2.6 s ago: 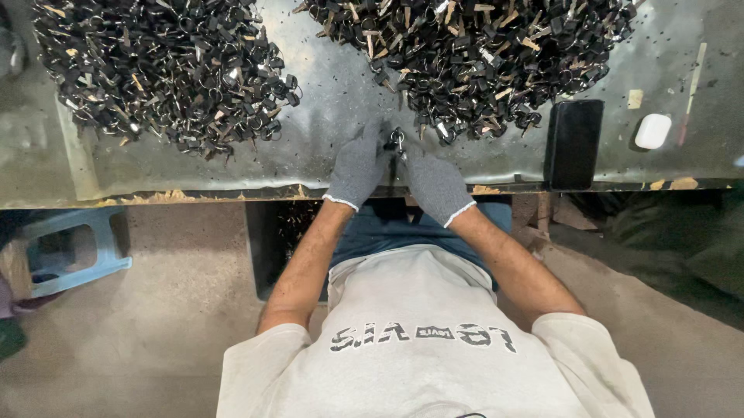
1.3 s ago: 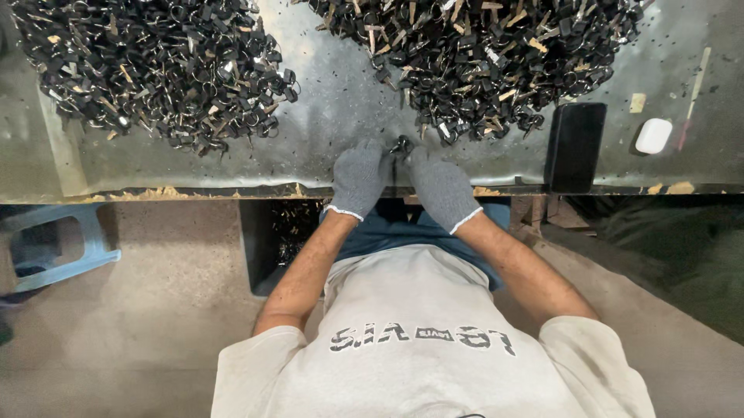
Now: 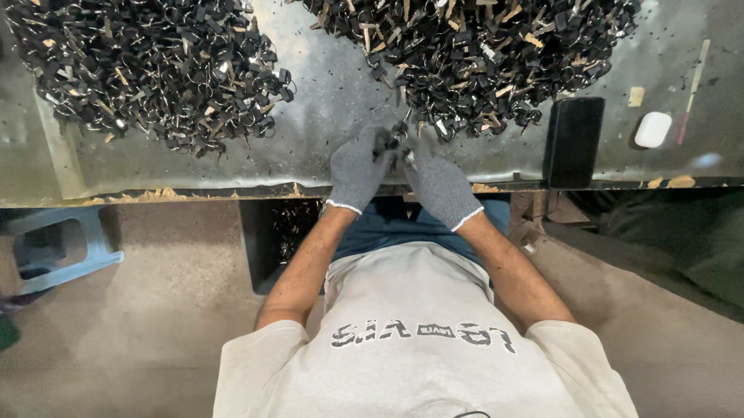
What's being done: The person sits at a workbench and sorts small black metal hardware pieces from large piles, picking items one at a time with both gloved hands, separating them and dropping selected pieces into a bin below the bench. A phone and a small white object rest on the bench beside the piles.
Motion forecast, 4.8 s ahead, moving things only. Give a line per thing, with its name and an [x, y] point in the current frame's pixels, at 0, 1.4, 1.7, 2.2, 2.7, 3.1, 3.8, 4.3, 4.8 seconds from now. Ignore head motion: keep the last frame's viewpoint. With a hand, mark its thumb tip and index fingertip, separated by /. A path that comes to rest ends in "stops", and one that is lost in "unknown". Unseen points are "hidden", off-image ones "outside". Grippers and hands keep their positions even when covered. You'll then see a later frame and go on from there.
black-headed keys on ring: [398, 137] [397, 142] [401, 142] [326, 108] [280, 79] hidden hidden hidden hidden
black-headed keys on ring: hidden hidden hidden hidden [377, 70] [376, 63] [403, 133] stops
left hand: [393, 152]/[384, 134] [389, 161]/[388, 157] [392, 160]/[386, 159] [341, 93]/[330, 90] [303, 84]/[296, 83] [382, 54]/[377, 39] [397, 148]/[393, 139] [393, 148]/[397, 135] [399, 142]/[399, 137]
right hand: [407, 165]/[425, 130] [401, 170]/[410, 160] [412, 160]/[415, 148] [406, 164]/[420, 137] [404, 168]/[412, 163] [399, 165]/[413, 143] [403, 159]/[416, 131] [414, 155]/[420, 142] [415, 149]/[420, 139]

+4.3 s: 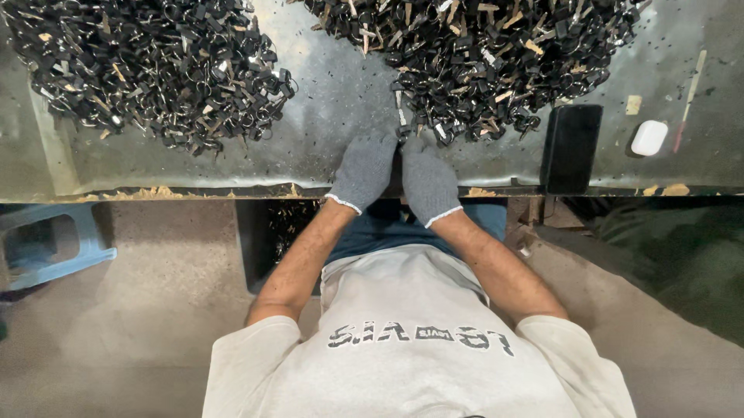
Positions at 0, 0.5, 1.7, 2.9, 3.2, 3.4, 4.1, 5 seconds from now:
small metal hand cutter: hidden hidden hidden hidden [408, 146] [403, 155] [408, 162] [407, 160]
left hand: [392, 151]/[396, 137] [398, 145]/[398, 139] [392, 156]/[398, 143] [390, 157]/[400, 137] [390, 154]/[392, 125] [390, 156]/[390, 145] [389, 158]/[387, 149] [389, 163]/[388, 155]
right hand: [412, 157]/[419, 144] [413, 152]/[419, 142] [411, 157]/[418, 146] [399, 193]/[409, 162] [397, 153]/[408, 143] [404, 166]/[416, 136] [406, 172]/[407, 131] [407, 174]/[414, 160]

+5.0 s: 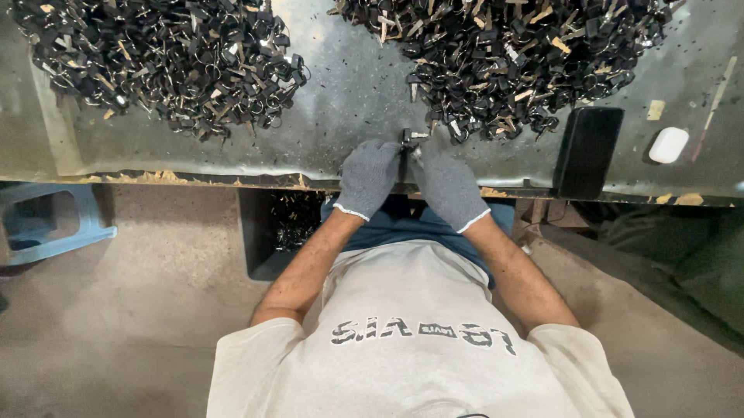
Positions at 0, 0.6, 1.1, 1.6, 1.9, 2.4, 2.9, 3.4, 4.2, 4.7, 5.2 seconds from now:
black-headed keys on ring: [414, 84] [414, 84] [414, 84] [414, 84] [409, 77] [410, 131] [413, 136] [411, 129] [412, 126] [412, 125] [411, 142]
left hand: [397, 155]/[397, 147] [394, 152]/[403, 132] [401, 157]/[393, 156] [392, 141]/[379, 146] [409, 75]/[402, 49] [399, 148]/[395, 121] [401, 150]/[405, 140] [403, 144]/[405, 134] [401, 148]/[405, 138] [400, 152]/[410, 131] [402, 150]/[396, 143]
right hand: [415, 168]/[423, 153] [403, 164]/[411, 151] [417, 168]/[421, 152] [404, 158]/[413, 131] [408, 155]/[419, 138] [421, 166]/[426, 137] [412, 171]/[420, 146] [410, 183]/[420, 142] [410, 156]/[422, 134] [420, 159]/[427, 145] [419, 167]/[432, 148]

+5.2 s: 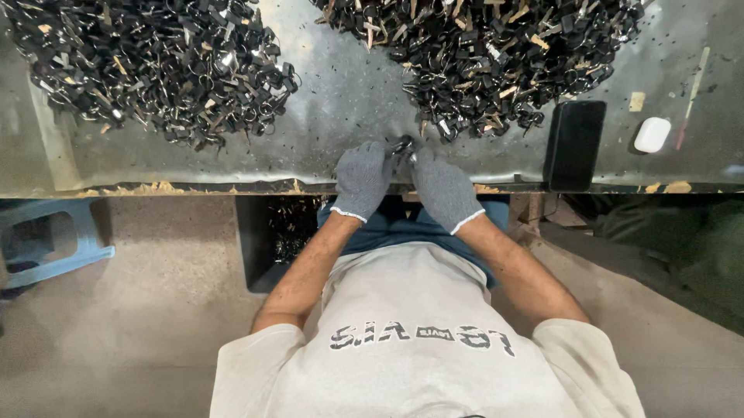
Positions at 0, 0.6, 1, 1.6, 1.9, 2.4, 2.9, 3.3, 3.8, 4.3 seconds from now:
small metal hand cutter: [413, 157] [406, 152] [413, 153] [423, 154] [392, 174] [412, 161] [410, 146] [425, 142] [419, 146] [413, 149]
left hand: [395, 154]/[388, 147] [396, 158]/[390, 159] [395, 166]/[395, 160] [395, 167]/[389, 164] [390, 139]/[404, 126] [397, 141]/[397, 117] [397, 149]/[397, 139] [405, 146]/[408, 124] [406, 152]/[411, 134] [399, 150]/[407, 128]
right hand: [413, 171]/[424, 151] [406, 167]/[420, 142] [414, 165]/[422, 153] [418, 164]/[432, 130] [396, 190]/[403, 173] [413, 173]/[418, 140] [408, 161]/[422, 147] [414, 157]/[426, 143] [420, 152]/[425, 136] [410, 164]/[416, 143]

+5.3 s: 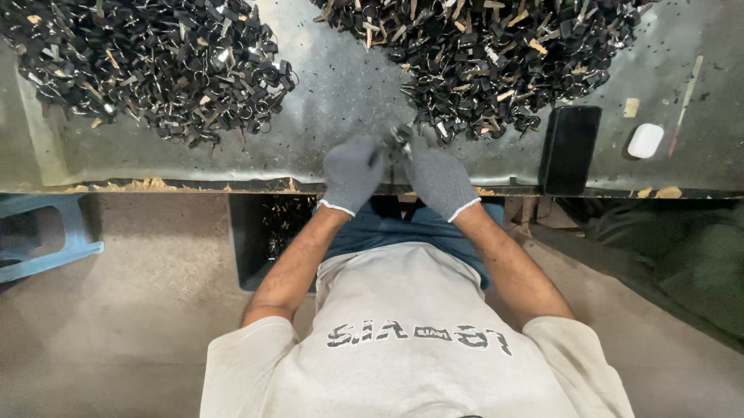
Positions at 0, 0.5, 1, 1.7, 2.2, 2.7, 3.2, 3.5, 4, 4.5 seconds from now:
small metal hand cutter: [407, 149] [404, 149] [400, 150] [406, 149] [406, 154] [406, 159] [412, 167] [416, 172] [415, 159] [408, 152]
black-headed keys on ring: hidden [429, 138] [400, 133] [397, 139] [403, 128] [404, 146] [399, 143] [401, 152] hidden hidden
left hand: [379, 144]/[369, 144] [423, 139]/[426, 123] [389, 153]/[389, 145] [393, 153]/[395, 142] [388, 153]/[400, 131] [391, 156]/[383, 154] [393, 158]/[387, 158] [378, 153]/[387, 133] [395, 148]/[390, 128] [395, 151]/[394, 141]
right hand: [404, 164]/[414, 133] [415, 178]/[425, 146] [400, 163]/[410, 135] [403, 162]/[404, 130] [406, 170]/[415, 137] [408, 172]/[418, 161] [401, 177]/[408, 146] [411, 179]/[419, 161] [413, 168]/[424, 145] [404, 169]/[414, 130]

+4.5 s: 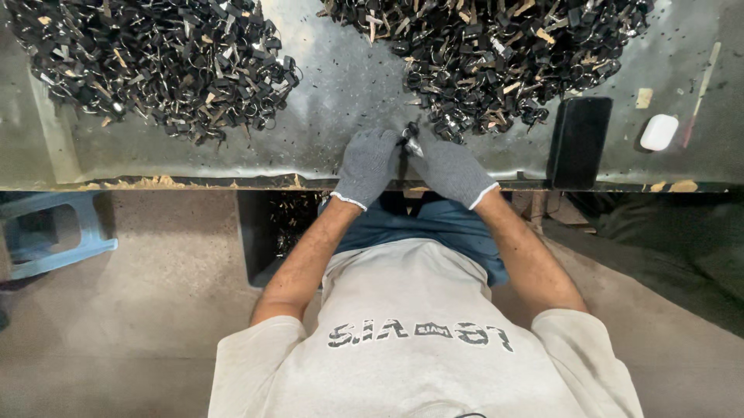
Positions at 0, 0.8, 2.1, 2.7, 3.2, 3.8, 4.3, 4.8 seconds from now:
black-headed keys on ring: hidden hidden hidden hidden [420, 143] [407, 125] [407, 130] [401, 125]
left hand: [400, 146]/[399, 136] [402, 149]/[406, 133] [397, 155]/[393, 153] [369, 106]/[360, 99] [406, 147]/[407, 121] [394, 146]/[399, 132] [398, 145]/[402, 134] [394, 146]/[400, 118]
right hand: [409, 165]/[419, 125] [423, 148]/[429, 133] [413, 171]/[422, 150] [407, 153]/[418, 132] [403, 185]/[418, 163] [412, 149]/[423, 115] [418, 146]/[423, 129] [410, 153]/[415, 124]

